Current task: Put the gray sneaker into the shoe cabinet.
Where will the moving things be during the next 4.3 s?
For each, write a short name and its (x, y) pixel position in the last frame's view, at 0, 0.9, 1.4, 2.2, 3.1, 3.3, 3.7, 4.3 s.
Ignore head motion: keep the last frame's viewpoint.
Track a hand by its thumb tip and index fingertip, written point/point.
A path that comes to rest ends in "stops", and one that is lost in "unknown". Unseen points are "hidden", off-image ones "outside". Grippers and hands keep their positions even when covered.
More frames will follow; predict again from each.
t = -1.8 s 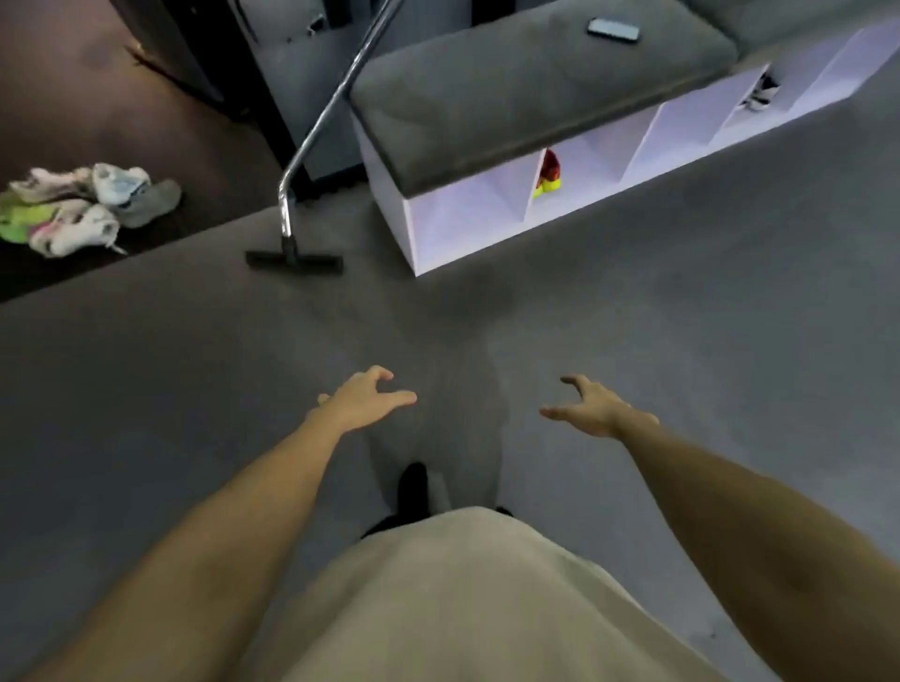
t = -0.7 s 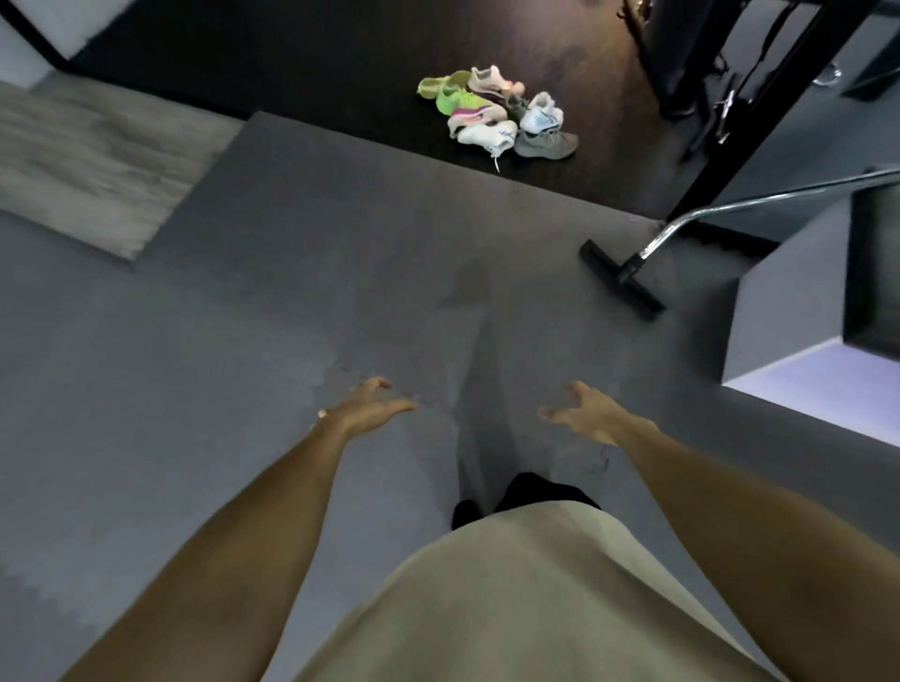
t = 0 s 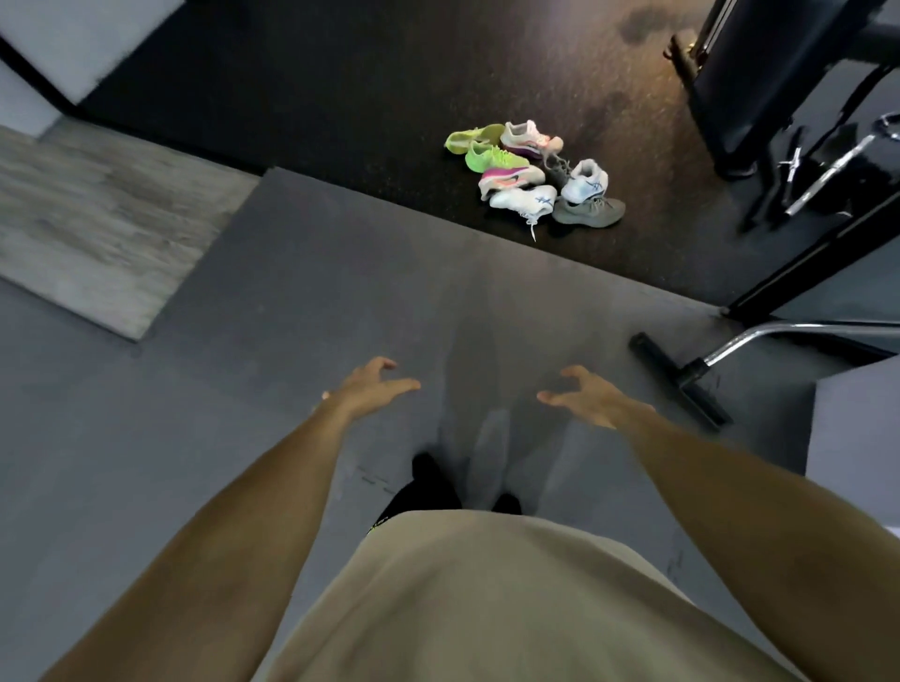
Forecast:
white sneaker with blue stripes: (525, 201) (525, 201) (525, 201) (525, 201) (525, 201) (522, 202) (515, 196) (515, 154)
white sneaker with blue stripes: (585, 181) (585, 181) (585, 181) (585, 181) (585, 181) (583, 183) (583, 184) (560, 147)
left hand: (422, 378)/(397, 368) (420, 102)/(408, 115) (464, 30)/(457, 45) (530, 97)/(537, 103) (543, 190)/(553, 206) (544, 196)/(551, 209) (535, 182)/(539, 194) (498, 147)/(502, 139)
right hand: (534, 392)/(562, 372) (508, 137)/(537, 146) (544, 57)/(570, 71) (574, 112)/(595, 126) (572, 188)/(587, 174) (571, 188)/(588, 177) (567, 189)/(579, 182) (542, 161)/(548, 154)

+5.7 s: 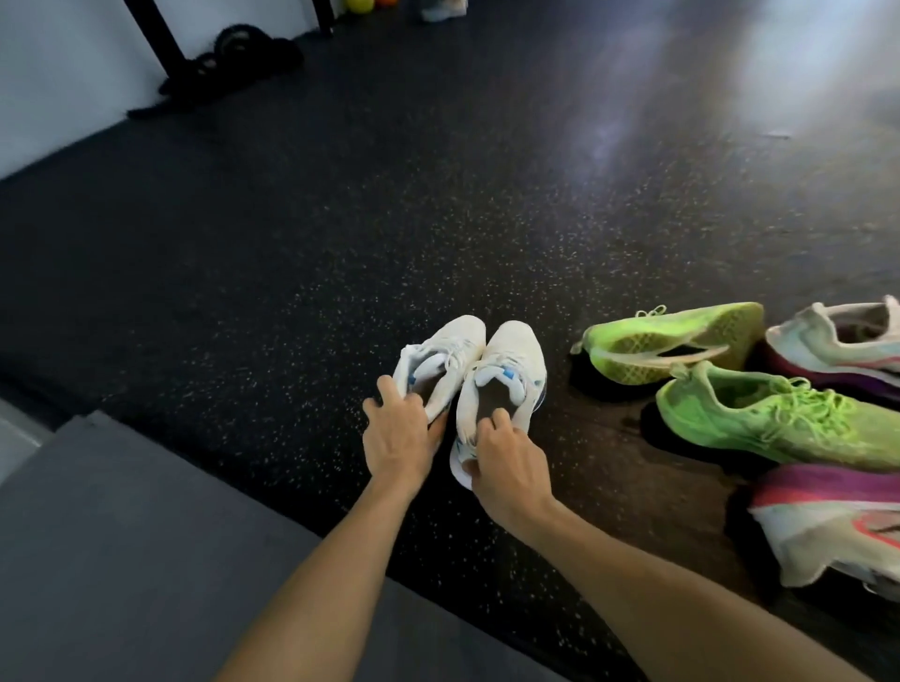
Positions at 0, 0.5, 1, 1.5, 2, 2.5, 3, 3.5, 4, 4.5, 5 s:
white sneaker with blue stripes: (503, 387) (508, 401) (541, 402) stops
neon green sneaker: (672, 342) (672, 342) (672, 342) (672, 342) (668, 354) (685, 388) (596, 419) (585, 427) (632, 383) stops
neon green sneaker: (780, 419) (780, 419) (780, 419) (804, 420) (810, 421) (797, 434) (692, 436) (680, 448) (724, 490) stops
white and pink running shoe: (841, 345) (841, 345) (841, 345) (841, 345) (841, 345) (841, 345) (841, 345) (841, 345) (841, 345) (841, 345) (868, 356)
white and pink running shoe: (832, 523) (832, 523) (832, 523) (832, 523) (832, 523) (832, 523) (832, 523) (832, 523) (832, 523) (832, 523) outside
left hand: (448, 410)/(413, 411) (453, 362)/(428, 378) (597, 282)/(566, 295) (600, 319)/(598, 308) (626, 349)/(613, 359) (659, 446)/(637, 409) (605, 489)/(598, 446) (606, 484)/(584, 448) (748, 420)/(721, 386) (829, 401)/(824, 352) (767, 370)/(804, 331)
right hand: (469, 458)/(477, 439) (494, 436)/(504, 414) (678, 341)/(704, 316) (712, 386)/(742, 380) (681, 405)/(726, 424) (704, 460)/(728, 462) (651, 508)/(662, 498) (634, 534)/(644, 496) (847, 461)/(866, 401) outside (870, 548)/outside

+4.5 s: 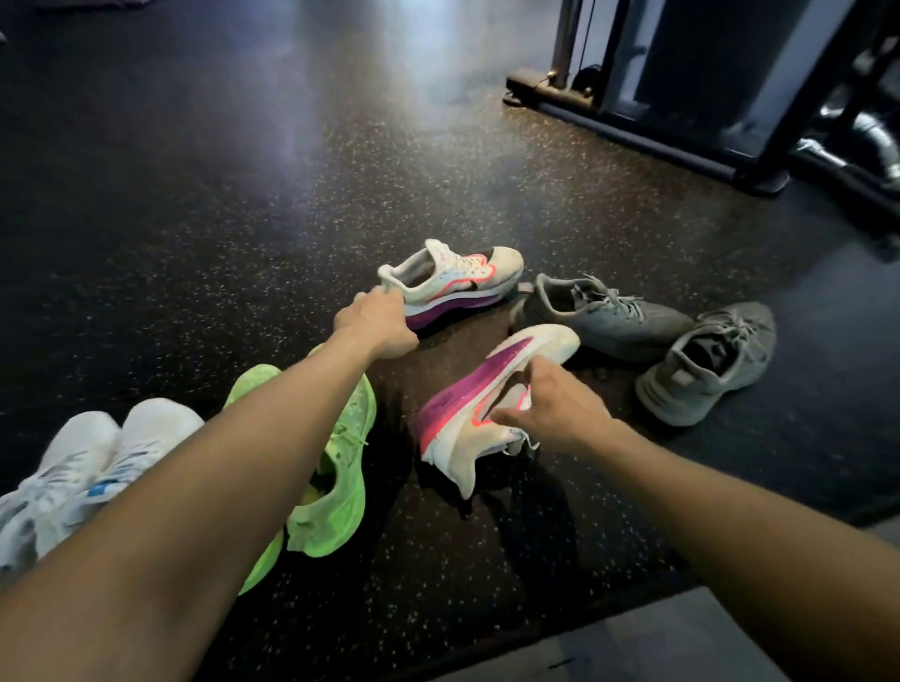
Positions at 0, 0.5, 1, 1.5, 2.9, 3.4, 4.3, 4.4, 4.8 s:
white and pink running shoe: (453, 280) (450, 282) (419, 278) (409, 308) (415, 449) (440, 449) stops
white and pink running shoe: (489, 401) (491, 399) (489, 391) (488, 368) (485, 419) (505, 407) stops
gray sneaker: (602, 318) (602, 318) (602, 318) (602, 318) (602, 318) (602, 318) (598, 321) (598, 323) (577, 371)
gray sneaker: (707, 363) (707, 363) (707, 363) (707, 363) (707, 363) (707, 363) (721, 345) (717, 348) (682, 369)
left hand: (407, 337)/(396, 300) (386, 327)/(396, 285) (391, 321)/(384, 298) (429, 369)/(415, 356) (462, 417)/(443, 398) (535, 307)/(545, 267) (571, 317)/(573, 316) (598, 336)/(592, 329) (624, 400)/(624, 392)
right hand: (487, 411)/(523, 376) (459, 432)/(504, 470) (440, 461)/(459, 470) (470, 447)/(477, 446) (460, 435)/(480, 417) (606, 304)/(631, 286) (668, 374)/(682, 370) (674, 378)/(686, 375) (687, 426)/(687, 417)

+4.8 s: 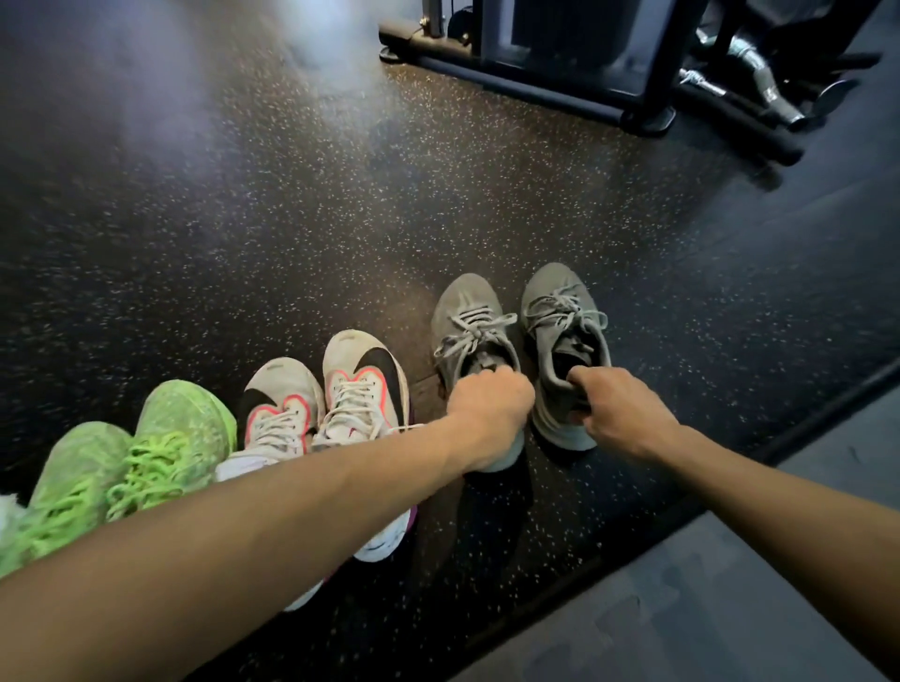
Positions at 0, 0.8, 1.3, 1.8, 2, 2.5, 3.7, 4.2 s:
gray sneaker: (475, 359) (456, 391) (459, 382) outside hidden hidden hidden hidden
gray sneaker: (565, 349) (533, 381) (539, 376) outside hidden hidden hidden hidden
left hand: (509, 393)/(512, 382) (522, 457)/(481, 423) (501, 450)/(495, 432) (495, 100)/(494, 87) unknown
right hand: (577, 411)/(574, 401) (530, 471)/(544, 422) (559, 442)/(554, 427) (682, 115)/(666, 96) unknown

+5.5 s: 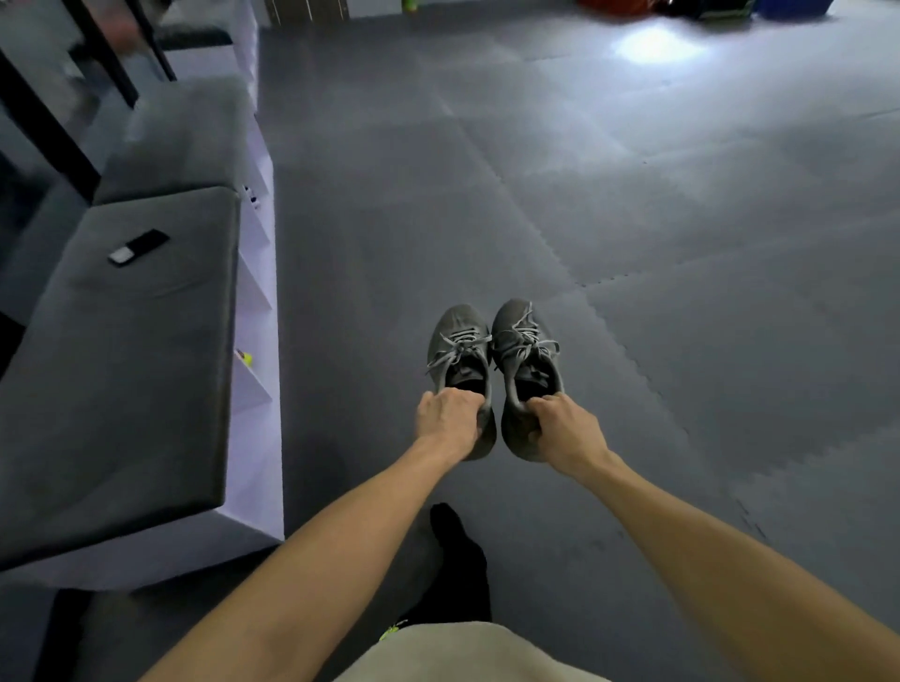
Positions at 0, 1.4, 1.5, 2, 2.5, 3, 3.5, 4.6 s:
gray sneaker: (461, 370) (279, 228) (297, 236) (351, 330) (309, 416) (264, 467) (219, 500) (235, 489)
gray sneaker: (527, 367) (276, 253) (287, 263) (337, 340) (300, 413) (256, 459) (214, 486) (237, 456)
left hand: (468, 412)/(474, 410) (318, 285)/(320, 284) (326, 289)/(329, 288) (371, 360)/(372, 360) (330, 431)/(328, 432) (282, 477)/(279, 478) (234, 508)/(232, 506) (306, 424)/(269, 448)
right hand: (535, 421)/(526, 407) (328, 260)/(321, 265) (336, 266)/(327, 272) (373, 338)/(366, 342) (331, 409)/(325, 413) (284, 453)/(274, 459) (243, 481)/(235, 486) (302, 422)/(266, 429)

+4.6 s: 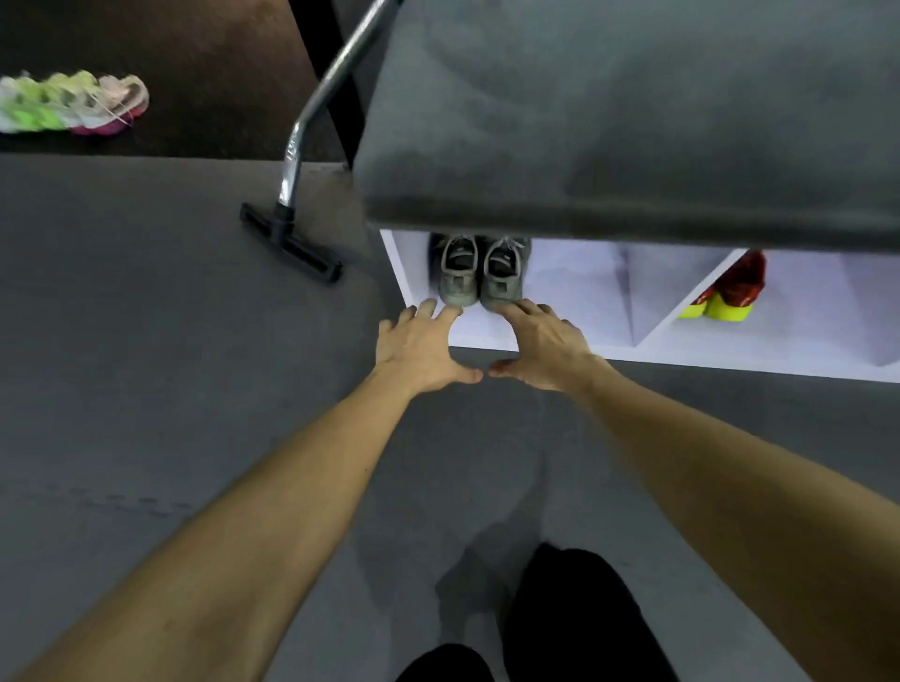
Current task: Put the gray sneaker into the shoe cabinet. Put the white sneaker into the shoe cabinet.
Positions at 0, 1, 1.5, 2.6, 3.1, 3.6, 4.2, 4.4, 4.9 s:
left hand: (481, 372)/(456, 302) outside outside outside outside outside outside outside (41, 93)/(59, 93)
right hand: (490, 365)/(495, 298) (82, 408)/(135, 323) outside outside outside outside outside outside (53, 91)/(72, 92)

